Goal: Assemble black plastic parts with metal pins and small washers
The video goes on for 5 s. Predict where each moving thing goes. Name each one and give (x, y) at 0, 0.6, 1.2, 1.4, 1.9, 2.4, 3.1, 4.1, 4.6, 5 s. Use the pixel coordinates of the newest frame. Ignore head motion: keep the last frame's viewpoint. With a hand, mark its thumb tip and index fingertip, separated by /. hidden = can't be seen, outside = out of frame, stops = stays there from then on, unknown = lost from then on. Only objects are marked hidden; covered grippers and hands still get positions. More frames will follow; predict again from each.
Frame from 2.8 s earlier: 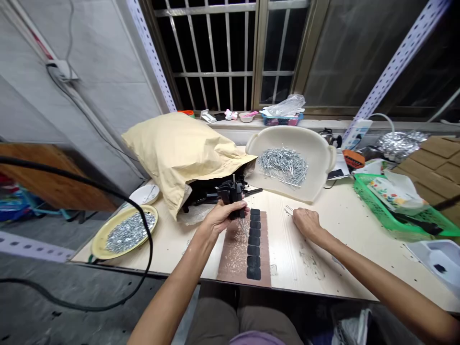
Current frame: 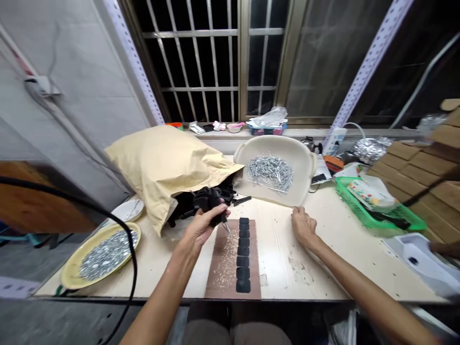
bundle of black plastic parts: (211, 204) (225, 207) (235, 212) (242, 216) (236, 210) (239, 197) (224, 199) (224, 202) (224, 208) (216, 206)
small bunch of black plastic parts: hidden hidden hidden hidden hidden hidden (272, 196) (262, 182) (285, 160) (254, 182)
metal pin: hidden (297, 210) (282, 199) (246, 204) hidden hidden hidden hidden hidden hidden
left hand: (228, 207)/(225, 203) (243, 215)/(238, 210) (251, 224)/(246, 221) (259, 229)/(254, 221) (253, 219)/(249, 217) (248, 201)/(245, 197) (241, 198)/(238, 196) (240, 203)/(243, 205) (238, 206)/(242, 209) (227, 202)/(228, 197)
right hand: (298, 217)/(295, 215) (307, 216)/(303, 213) (290, 196)/(292, 181) (255, 194)/(258, 182) (248, 200)/(247, 187) (242, 203)/(240, 191) (256, 201)/(263, 198) (247, 189)/(251, 184) (271, 173)/(275, 170) (251, 192)/(253, 189)

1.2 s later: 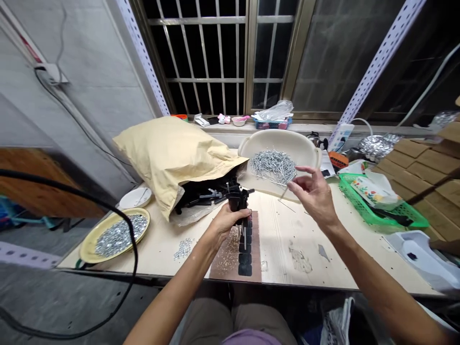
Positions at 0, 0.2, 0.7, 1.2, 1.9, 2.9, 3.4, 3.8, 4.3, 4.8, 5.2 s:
bundle of black plastic parts: (239, 200) (246, 204) (240, 198) (243, 186) (229, 188) (229, 190) (229, 197) (221, 195) (214, 196) (220, 193) (222, 192)
small bunch of black plastic parts: hidden hidden hidden hidden (275, 186) (267, 172) (289, 153) (258, 174) (235, 173) (246, 196) (252, 189)
metal pin: (285, 190) (251, 191) hidden hidden hidden hidden hidden hidden hidden hidden hidden
left hand: (254, 212)/(249, 209) (262, 216)/(257, 210) (256, 207)/(252, 205) (252, 190)/(249, 187) (246, 187)/(242, 186) (244, 191)/(247, 195) (242, 195)/(246, 199) (231, 191)/(232, 188) (226, 192)/(228, 193) (230, 187)/(230, 180) (231, 191)/(225, 184)
right hand: (293, 187)/(296, 173) (261, 181)/(264, 171) (253, 188)/(252, 176) (246, 192)/(244, 181) (260, 191)/(267, 188) (252, 179)/(255, 175) (275, 164)/(279, 162) (254, 184)/(256, 181) (235, 181)/(236, 176) (228, 199)/(233, 199) (243, 197)/(246, 197)

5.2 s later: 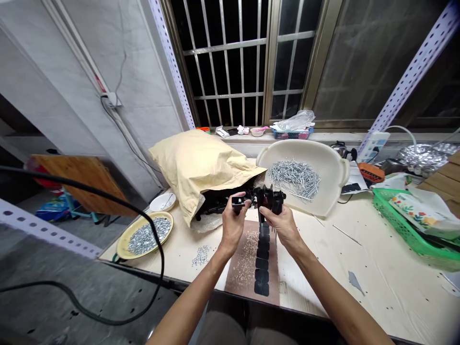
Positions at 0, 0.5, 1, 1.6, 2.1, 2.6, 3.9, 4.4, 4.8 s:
bundle of black plastic parts: (241, 202) (264, 205) (228, 194) (276, 219) (277, 218) (272, 211) stops
black plastic part with pin: hidden hidden hidden hidden hidden hidden (269, 254) (275, 251) (285, 251)
small washer: hidden hidden hidden hidden hidden hidden (217, 247) (232, 242) (238, 243)
left hand: (250, 202)/(244, 195) (264, 202)/(266, 203) (242, 197)/(239, 197) (273, 216)/(277, 206) (275, 212)/(283, 205) (280, 253)/(294, 241) (218, 245)/(220, 247) (232, 243)/(234, 242) (237, 244)/(240, 242)
right hand: (261, 208)/(265, 209) (261, 209)/(262, 206) (262, 201)/(256, 199) (254, 186)/(253, 188) (271, 181)/(270, 184) unknown

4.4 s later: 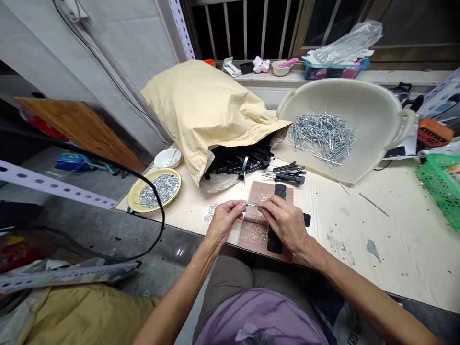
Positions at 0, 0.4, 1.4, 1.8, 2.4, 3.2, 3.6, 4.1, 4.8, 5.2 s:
black plastic part with pin: (296, 218) (309, 219) (325, 222) (331, 197) (328, 201) (323, 207) (323, 214) (331, 221) (341, 230) (341, 230)
black plastic part with pin: hidden hidden hidden hidden hidden hidden hidden hidden (289, 176) (288, 202)
left hand: (247, 206)/(248, 204) (251, 206)/(254, 204) (270, 208)/(273, 208) (267, 200)/(267, 193) (261, 199)/(260, 192) stops
right hand: (261, 210)/(258, 207) (268, 210)/(265, 209) (287, 212)/(281, 209) (297, 193)/(294, 193) unknown

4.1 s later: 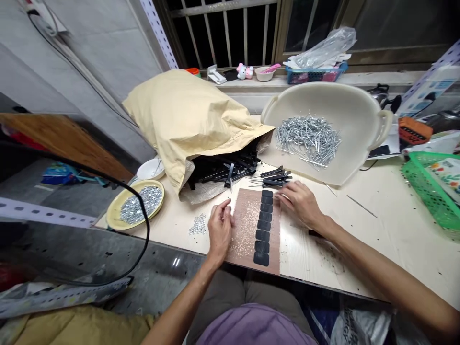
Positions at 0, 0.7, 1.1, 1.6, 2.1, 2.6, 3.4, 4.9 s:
black plastic part with pin: (315, 229) (331, 239) stops
black plastic part with pin: hidden (270, 184) (268, 212) (256, 230) (270, 229) (280, 231) (286, 228) (295, 230)
small washer: hidden hidden hidden (211, 221) (226, 217) (232, 217) hidden hidden
right hand: (279, 198)/(278, 196) (266, 187)/(262, 183) (260, 215)/(252, 208) (234, 228)/(225, 222) (240, 223)/(234, 218) (248, 222)/(246, 223) (250, 223)/(250, 223) (260, 218)/(261, 222)

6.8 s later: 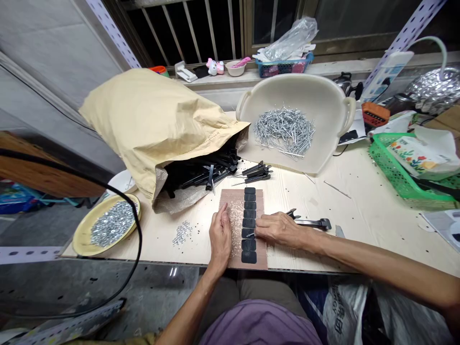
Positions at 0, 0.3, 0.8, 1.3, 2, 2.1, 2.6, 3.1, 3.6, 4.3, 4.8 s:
black plastic part with pin: (287, 217) (286, 211) (303, 209) (312, 219) stops
black plastic part with pin: hidden hidden hidden hidden (255, 169) (252, 172) (260, 215) (269, 215) (276, 215) (283, 212) (277, 215)
small washer: hidden hidden hidden hidden hidden hidden (212, 211) (222, 209) (226, 212) hidden hidden
left hand: (226, 214)/(227, 203) (227, 213)/(227, 204) (226, 215)/(226, 204) (196, 227)/(201, 219) (189, 233)/(192, 234) (190, 231)/(193, 231) (212, 211)/(214, 212) (220, 212)/(221, 207) (226, 214)/(227, 212) (237, 205)/(236, 205) (243, 207)/(240, 207)
right hand: (260, 213)/(262, 221) (257, 214)/(259, 221) (268, 220)/(269, 222) (242, 186)/(245, 186) (252, 163)/(253, 158) (249, 169)/(248, 164) (229, 215)/(222, 210) (236, 214)/(234, 212) (241, 217)/(240, 217) (248, 208)/(248, 208) (250, 210)/(253, 216)

